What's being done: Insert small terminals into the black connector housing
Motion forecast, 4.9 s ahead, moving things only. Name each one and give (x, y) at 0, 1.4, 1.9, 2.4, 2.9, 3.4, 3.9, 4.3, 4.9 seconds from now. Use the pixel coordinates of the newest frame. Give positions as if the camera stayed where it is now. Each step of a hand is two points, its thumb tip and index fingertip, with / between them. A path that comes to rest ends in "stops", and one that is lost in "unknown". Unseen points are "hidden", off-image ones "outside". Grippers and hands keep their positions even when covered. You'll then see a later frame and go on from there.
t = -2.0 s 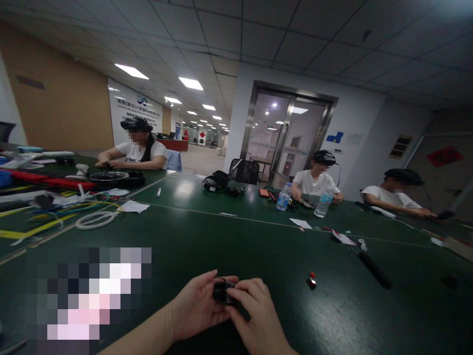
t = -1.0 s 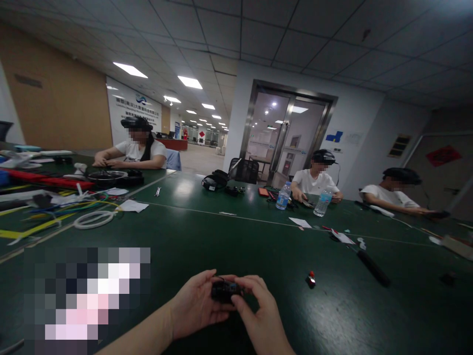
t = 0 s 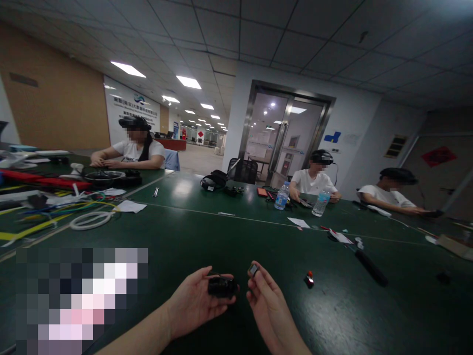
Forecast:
small metal terminal: (253, 270) (256, 267) (256, 267) (255, 268) (246, 275) (228, 293) (226, 295) stops
right hand: (258, 272)/(255, 264) (262, 270)/(257, 267) (262, 271)/(258, 266) (260, 271)/(257, 267) (251, 275)/(249, 268) (234, 300)/(227, 289) (231, 304)/(223, 293) (232, 307)/(227, 280) (235, 309)/(227, 282)

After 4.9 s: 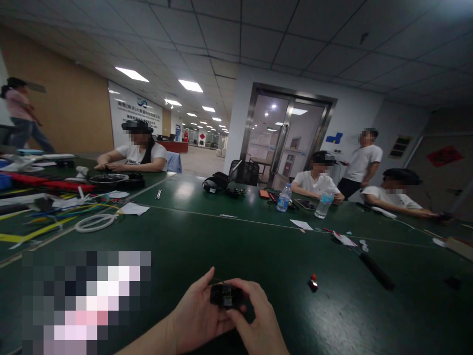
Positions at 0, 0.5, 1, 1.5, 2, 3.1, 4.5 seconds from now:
small metal terminal: (228, 301) (228, 302) (229, 302) (237, 297) (252, 276) (264, 269) (261, 272)
right hand: (238, 313)/(229, 286) (234, 314)/(225, 297) (233, 311)/(225, 299) (239, 299)/(232, 286) (255, 279)/(253, 270) (269, 271)/(264, 265) (266, 271)/(262, 272)

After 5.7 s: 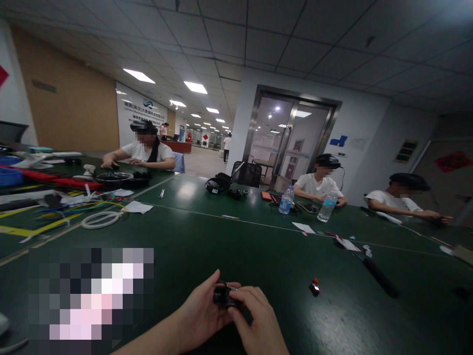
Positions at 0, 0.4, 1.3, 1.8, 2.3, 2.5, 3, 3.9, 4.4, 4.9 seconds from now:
small metal terminal: (231, 300) (229, 301) (234, 296) (233, 298) (233, 298) (233, 299) (233, 299) (252, 280) (261, 273) (265, 271)
left hand: (224, 270)/(237, 284) (224, 271)/(238, 284) (224, 275)/(241, 287) (224, 274)/(236, 286) (226, 277)/(239, 286) (227, 277)/(241, 284) (226, 278)/(241, 282) (223, 273)/(239, 278) (221, 276)/(237, 276) (221, 275)/(235, 275)
right hand: (235, 311)/(226, 299) (237, 315)/(226, 300) (244, 308)/(239, 283) (240, 307)/(233, 293) (240, 309)/(232, 296) (240, 309)/(232, 295) (238, 308)/(230, 297) (257, 285)/(256, 269) (267, 276)/(263, 266) (272, 274)/(266, 268)

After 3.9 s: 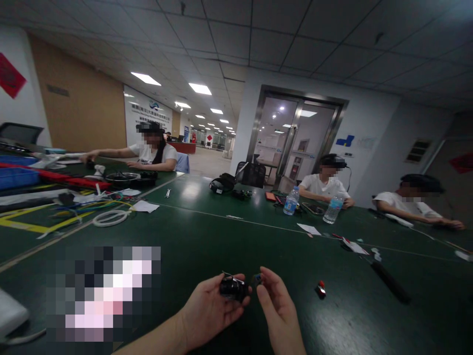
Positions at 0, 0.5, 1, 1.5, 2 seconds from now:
small metal terminal: (256, 280) (265, 274) stops
right hand: (261, 285)/(260, 270) (271, 277)/(267, 266) (276, 275)/(270, 269) stops

